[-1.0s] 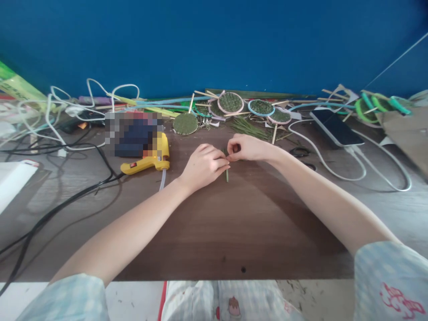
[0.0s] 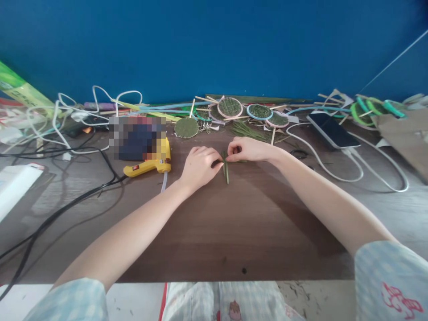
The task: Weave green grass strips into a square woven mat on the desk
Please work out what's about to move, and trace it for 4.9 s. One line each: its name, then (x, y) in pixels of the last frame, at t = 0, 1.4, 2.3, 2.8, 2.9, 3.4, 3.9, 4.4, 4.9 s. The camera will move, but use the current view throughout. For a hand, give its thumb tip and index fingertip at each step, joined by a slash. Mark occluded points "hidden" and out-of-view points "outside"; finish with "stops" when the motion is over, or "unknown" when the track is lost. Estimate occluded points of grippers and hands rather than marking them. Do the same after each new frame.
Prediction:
green grass strip: hidden hidden hidden hidden hidden (249, 130) (245, 131) (223, 150) (221, 149)
left hand: (221, 162)/(219, 163) (220, 165)/(219, 162) (218, 163)/(220, 161) (212, 161)/(224, 162) (210, 160)/(222, 160) (207, 158)/(218, 157) (206, 153)/(215, 153) (215, 147)/(218, 147) (209, 147)/(208, 154)
right hand: (226, 160)/(232, 159) (228, 165)/(231, 159) (228, 164)/(230, 159) (244, 132)/(243, 130) (247, 132)/(249, 131) (249, 131)/(254, 131) (247, 133)/(249, 130) (227, 154)/(228, 149) (231, 150)/(233, 154)

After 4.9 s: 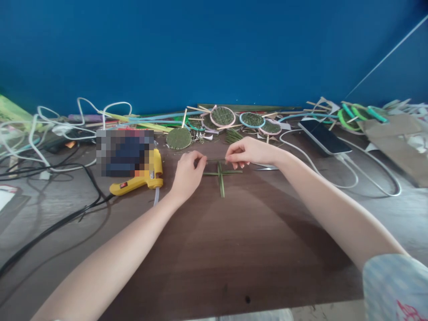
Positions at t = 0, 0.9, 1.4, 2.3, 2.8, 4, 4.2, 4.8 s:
green grass strip: (217, 160) (220, 160) (216, 160) (216, 161) (217, 161) (224, 171) stops
left hand: (203, 159)/(204, 166) (223, 177)/(220, 174) (227, 181)/(221, 178) (226, 181)/(222, 176) (226, 181)/(222, 176) (223, 182)/(216, 169) (223, 182)/(216, 172) (224, 182)/(216, 174)
right hand: (227, 161)/(229, 165) (228, 157)/(231, 159) (223, 158)/(225, 160) (223, 154)/(225, 157) (224, 166)/(230, 165) (232, 170)/(237, 171) (233, 172)/(238, 173) (232, 173)/(235, 168)

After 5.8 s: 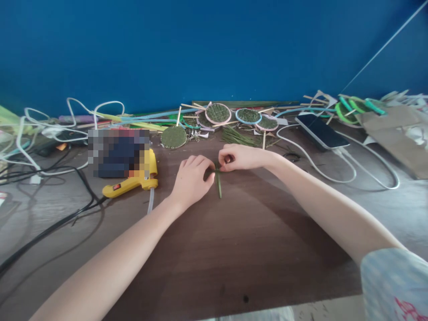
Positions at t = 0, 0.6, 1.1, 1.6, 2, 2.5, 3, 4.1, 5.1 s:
green grass strip: (218, 170) (218, 170) (218, 171) (217, 169) (221, 161) stops
green grass strip: hidden hidden hidden hidden hidden (238, 139) (243, 132) (239, 152) (240, 163)
left hand: (211, 174)/(212, 172) (211, 174)/(212, 172) (211, 173)/(212, 172) (211, 173)/(213, 172) (209, 173)/(212, 172) (194, 165)/(195, 163) (196, 165)/(200, 163) (195, 165)/(203, 163) (213, 177)/(219, 174)
right hand: (222, 171)/(225, 168) (220, 172)/(224, 168) (221, 172)/(224, 169) (220, 172)/(225, 168) (221, 159)/(225, 160) (240, 144)/(240, 138) (247, 134)/(246, 136) (231, 148)/(232, 147) (241, 165)/(241, 163)

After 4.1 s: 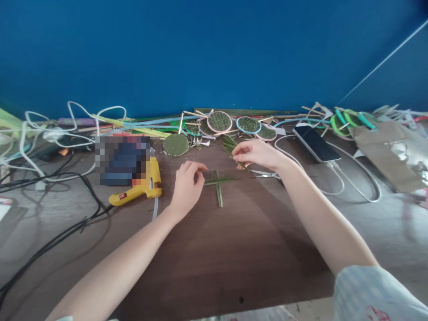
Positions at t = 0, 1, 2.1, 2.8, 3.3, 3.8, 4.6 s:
green grass strip: (239, 163) (241, 174) (237, 179) (236, 179) (236, 179) (236, 179) (239, 177)
left hand: (198, 174)/(205, 173) (215, 187)/(221, 184) (216, 196)/(220, 186) (214, 197)/(220, 188) (214, 196)/(221, 183) stops
right hand: (233, 160)/(233, 158) (241, 175)/(241, 174) (235, 178)/(236, 177) (234, 178)/(236, 177) (235, 178)/(237, 177) (235, 178)/(237, 177) (240, 173)/(243, 172)

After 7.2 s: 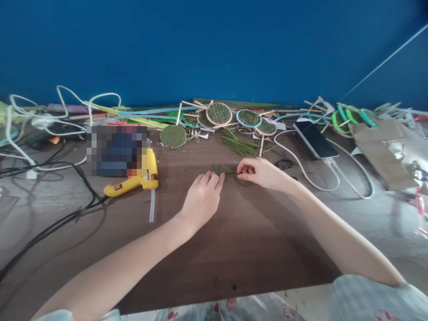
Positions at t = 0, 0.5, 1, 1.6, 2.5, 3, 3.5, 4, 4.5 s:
green grass strip: (237, 178) (232, 179) (230, 180) (227, 180) (224, 180) (222, 177) stops
left hand: (216, 190)/(223, 176) (214, 190)/(222, 175) (213, 188)/(219, 178) (216, 183)/(217, 174) (213, 181)/(215, 174) (212, 179)/(215, 175) stops
right hand: (239, 176)/(241, 176) (237, 184)/(228, 169) (226, 183)/(222, 167) (222, 184)/(220, 173) (220, 185)/(218, 171) (225, 177)/(221, 175) stops

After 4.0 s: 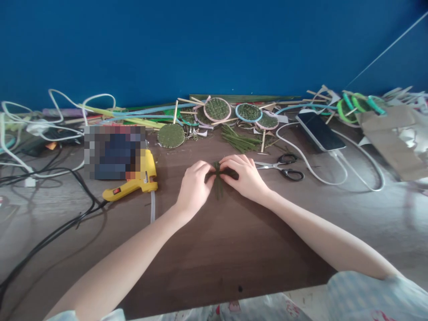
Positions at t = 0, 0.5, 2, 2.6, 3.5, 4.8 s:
right hand: (223, 175)/(221, 173) (225, 173)/(222, 173) (221, 179)/(220, 172) (225, 172)/(221, 172) (221, 178)/(219, 173) (248, 132)/(246, 137)

